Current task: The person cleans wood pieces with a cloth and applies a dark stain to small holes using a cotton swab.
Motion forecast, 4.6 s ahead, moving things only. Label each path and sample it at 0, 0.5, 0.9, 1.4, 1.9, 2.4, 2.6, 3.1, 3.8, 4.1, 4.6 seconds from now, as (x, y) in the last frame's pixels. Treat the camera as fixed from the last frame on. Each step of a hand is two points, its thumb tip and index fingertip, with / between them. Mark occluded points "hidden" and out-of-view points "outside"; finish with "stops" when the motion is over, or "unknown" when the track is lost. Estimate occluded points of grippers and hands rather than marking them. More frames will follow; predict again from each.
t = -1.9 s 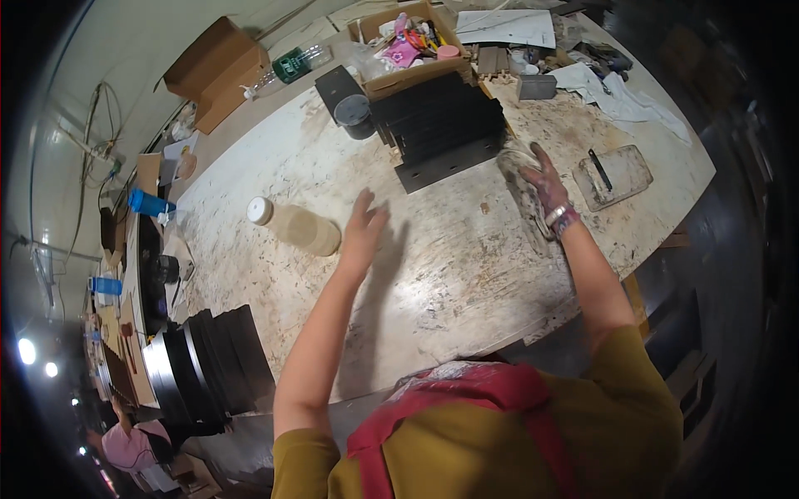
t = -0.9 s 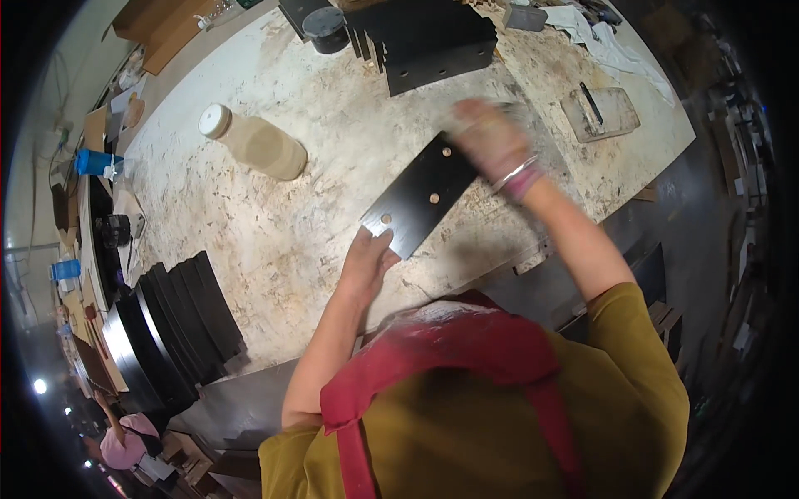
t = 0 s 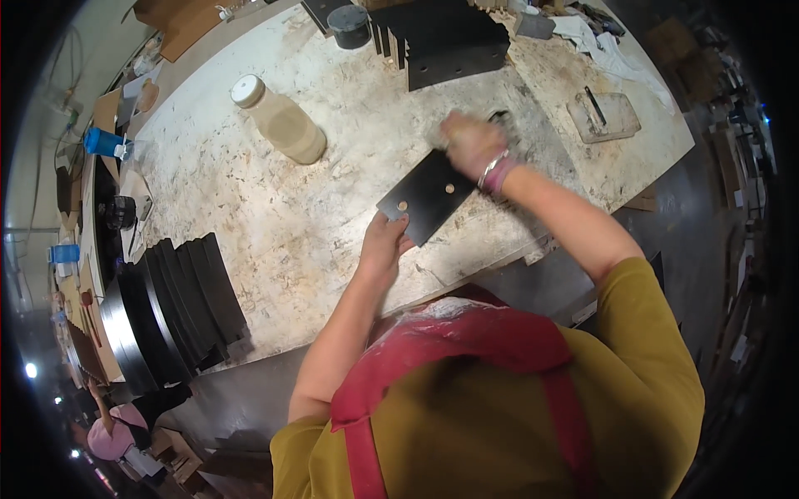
black wood board with three holes: (431, 193) (418, 205) (418, 205) (418, 205) (418, 205) (418, 205) (418, 205) (418, 194) (416, 196) (416, 197) (410, 210)
stained gray cloth: (489, 130) (538, 129) (471, 173) (460, 199) (426, 189) (550, 163) (505, 140) (463, 134) (478, 145) (478, 140) (454, 165)
clear bottle with white cap: (282, 122) (282, 122) (315, 103) (381, 149) (377, 149) (273, 136) stops
left hand: (404, 216)/(405, 206) (330, 194)/(319, 191) (333, 132)/(298, 98) (348, 159)/(384, 124) (345, 172)/(348, 124) (301, 173)/(246, 157) (410, 251)/(368, 200) (419, 250)/(398, 201) (422, 250)/(399, 201) (421, 250)/(400, 202) (415, 248)/(390, 198)
right hand: (447, 149)/(442, 141) (554, 102)/(541, 96) (509, 140)/(484, 127) (497, 164)/(469, 149) (459, 148)/(428, 139) (586, 146)/(564, 129) (503, 132)/(499, 122) (440, 144)/(439, 144) (446, 159)/(442, 151) (441, 159)/(440, 156) (434, 167)/(440, 166)

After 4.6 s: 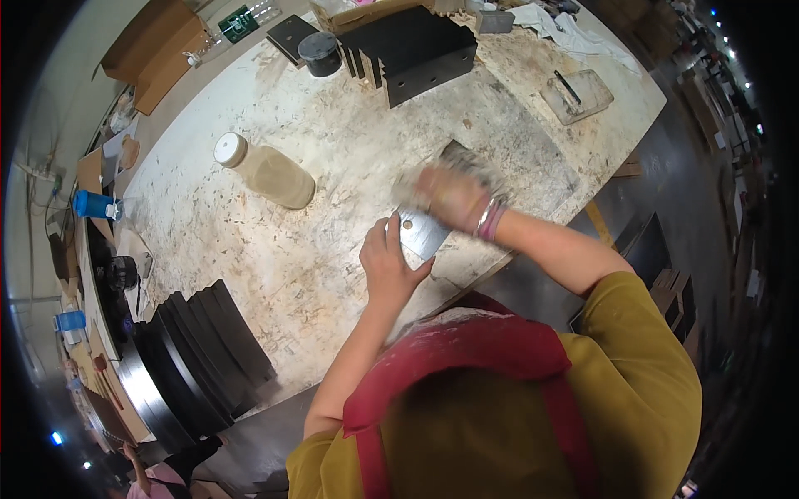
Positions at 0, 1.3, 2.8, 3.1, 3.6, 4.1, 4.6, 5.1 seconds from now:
black wood board with three holes: (427, 222) (445, 194) (404, 223) (419, 212) (414, 208) (311, 363) (282, 443) (255, 447)
black wood board with three holes: (156, 379) (156, 379) (156, 379) (156, 379) (156, 379) (156, 379) (180, 374) (165, 298)
stained gray cloth: (447, 172) (438, 220) (432, 175) (466, 131) (467, 144) (484, 157) stops
left hand: (425, 259)/(392, 216) (425, 260)/(392, 213) (378, 251)/(385, 247) (381, 251)/(387, 246) (381, 243)/(392, 242) (328, 370)/(328, 363) (302, 449)/(294, 434) (280, 475)/(270, 460)
right hand: (429, 177)/(433, 176) (434, 226)/(429, 220) (445, 189)/(448, 172) (451, 138)/(454, 132) (468, 151)/(465, 131) (311, 300)/(291, 278) (230, 411)/(209, 416) (212, 294)/(174, 242)

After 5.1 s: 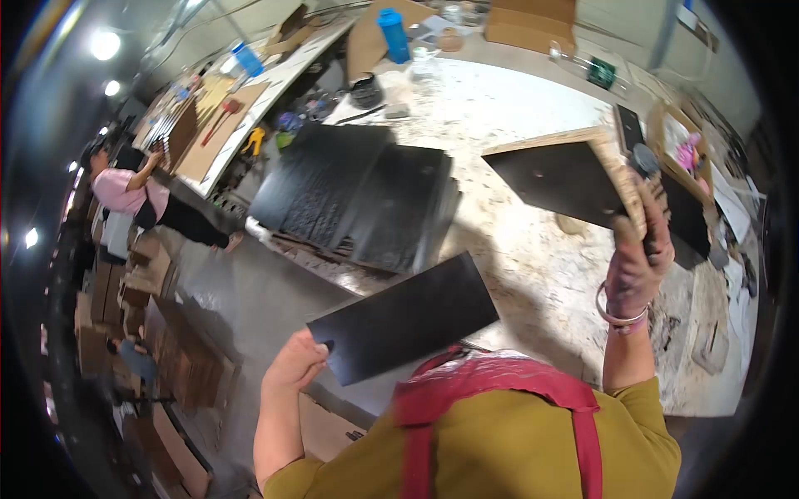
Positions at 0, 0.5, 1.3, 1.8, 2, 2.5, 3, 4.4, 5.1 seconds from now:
black wood board with three holes: (404, 317) (399, 214) (419, 229) (411, 214) (402, 187) stops
black wood board with three holes: (562, 177) (573, 292) (568, 291) (569, 291) (565, 293) (572, 300) stops
clear plastic bag of swabs: (674, 132) (674, 132) (674, 132) (674, 132) (674, 132) (674, 132) (674, 132) (755, 177) (711, 287)
left hand: (326, 347)/(336, 329) (327, 262)/(334, 265) (338, 260)/(345, 260) (343, 265)/(357, 280) (328, 266)/(345, 279) (500, 294)/(503, 295) (615, 256)/(628, 235) unknown
right hand: (611, 226)/(624, 181) (616, 302)/(613, 297) (613, 297)/(606, 288) (613, 296)/(604, 288) (607, 299)/(595, 291) (617, 316)/(624, 299) (704, 297)/(707, 280) (711, 311)/(711, 292) (722, 302)/(717, 282)

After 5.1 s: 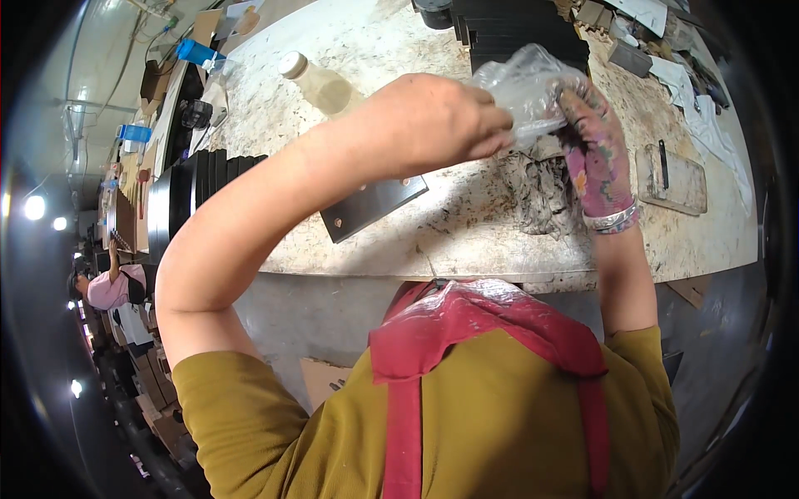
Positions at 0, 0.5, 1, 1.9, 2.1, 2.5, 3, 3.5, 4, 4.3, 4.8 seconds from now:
black wood board with three holes: (372, 205) (372, 205) (372, 205) (372, 205) (372, 205) (372, 205) (372, 205) (372, 205) (372, 205) (374, 194) (404, 207)
clear plastic bag of swabs: (527, 94) (483, 108) (427, 150) (399, 171) (421, 163) (407, 137) outside outside stops
cotton swab: hidden hidden hidden hidden hidden hidden (304, 134) (339, 144) (430, 151) (461, 164) (368, 231)
left hand: (493, 137)/(495, 125) (532, 137)/(536, 126) (473, 116)/(481, 97) (454, 143)/(459, 141) (452, 138)/(452, 134) (374, 115)/(383, 129) (308, 134)/(319, 140) (329, 131)/(327, 138) (345, 162)/(338, 147) (334, 209)/(315, 186) (386, 259)/(369, 211)
right hand: (577, 107)/(563, 81) (513, 143)/(499, 129) (407, 254)/(397, 240) (471, 147)/(453, 96) (482, 135)/(472, 127) (462, 165)/(442, 109) outside outside (425, 144)/(421, 156) (462, 169)/(452, 172) (468, 194)/(462, 197)

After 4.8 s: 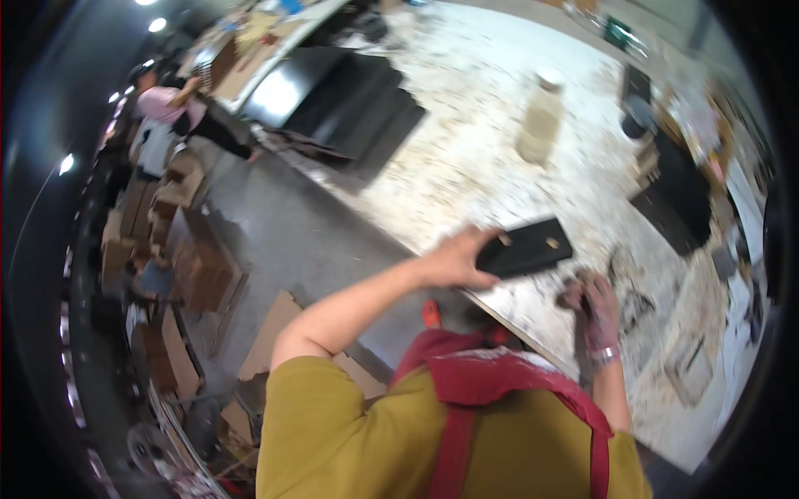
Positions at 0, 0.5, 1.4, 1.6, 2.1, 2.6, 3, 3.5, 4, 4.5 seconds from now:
black wood board with three holes: (524, 249) (250, 263) (188, 208) (186, 179) (207, 113) (244, 69) (264, 57) (292, 40) (327, 19) (336, 17)
cotton swab: (502, 250) (389, 245) (226, 169) (224, 155) (236, 133) (249, 112) (267, 81) (289, 63) (370, 21) (376, 24)
left hand: (491, 281)/(499, 231) (210, 294)/(284, 270) (188, 214)/(188, 211) (187, 185)/(187, 181) (213, 117)/(217, 113) (250, 73)/(258, 69) (269, 59)/(279, 57) (299, 41)/(309, 40) (331, 24)/(339, 24) (339, 22)/(347, 22)
right hand: (588, 281)/(578, 278) (385, 257)/(387, 245) (224, 169)/(232, 173) (223, 156)/(226, 159) (242, 123)/(251, 119) (246, 115)/(254, 106) (260, 84)/(272, 80) (288, 60)/(296, 60) (372, 16)/(378, 16) (377, 23)/(381, 21)

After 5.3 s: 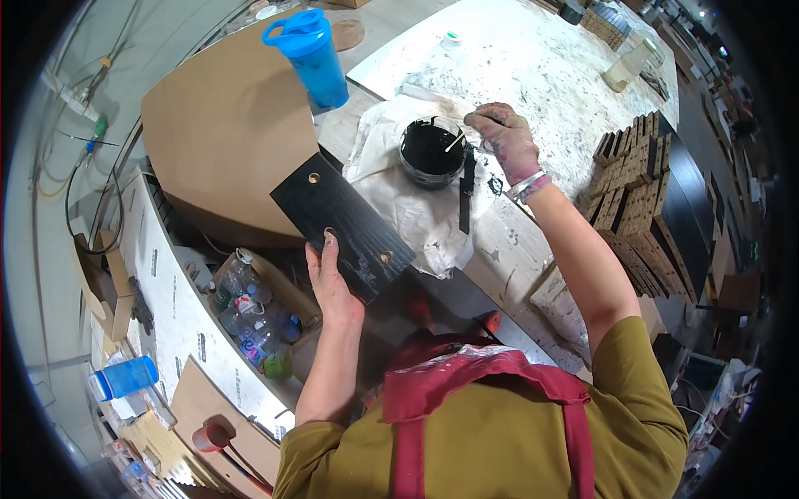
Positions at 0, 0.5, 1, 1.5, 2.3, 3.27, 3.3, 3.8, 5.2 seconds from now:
black wood board with three holes: (343, 226) (335, 212) (357, 201) (366, 205) (370, 211) (374, 212) (374, 212) (362, 211) (393, 240)
cotton swab: (456, 141) (468, 154) (444, 232) (441, 242) (440, 247) (446, 249) (446, 248) (514, 193) (413, 243)
left hand: (330, 237)/(325, 223) (320, 222)/(315, 204) (342, 213)/(336, 192) (349, 218)/(346, 196) (354, 220)/(349, 199) (359, 223)/(356, 201) (360, 223)/(356, 201) (342, 222)/(341, 201) (395, 262)/(379, 230)
right hand: (470, 123)/(469, 119) (491, 143)/(481, 135) (475, 224)/(464, 209) (466, 233)/(459, 219) (467, 240)/(461, 225) (477, 237)/(467, 222) (479, 235)/(469, 221) (532, 184)/(517, 176) (445, 246)/(439, 229)

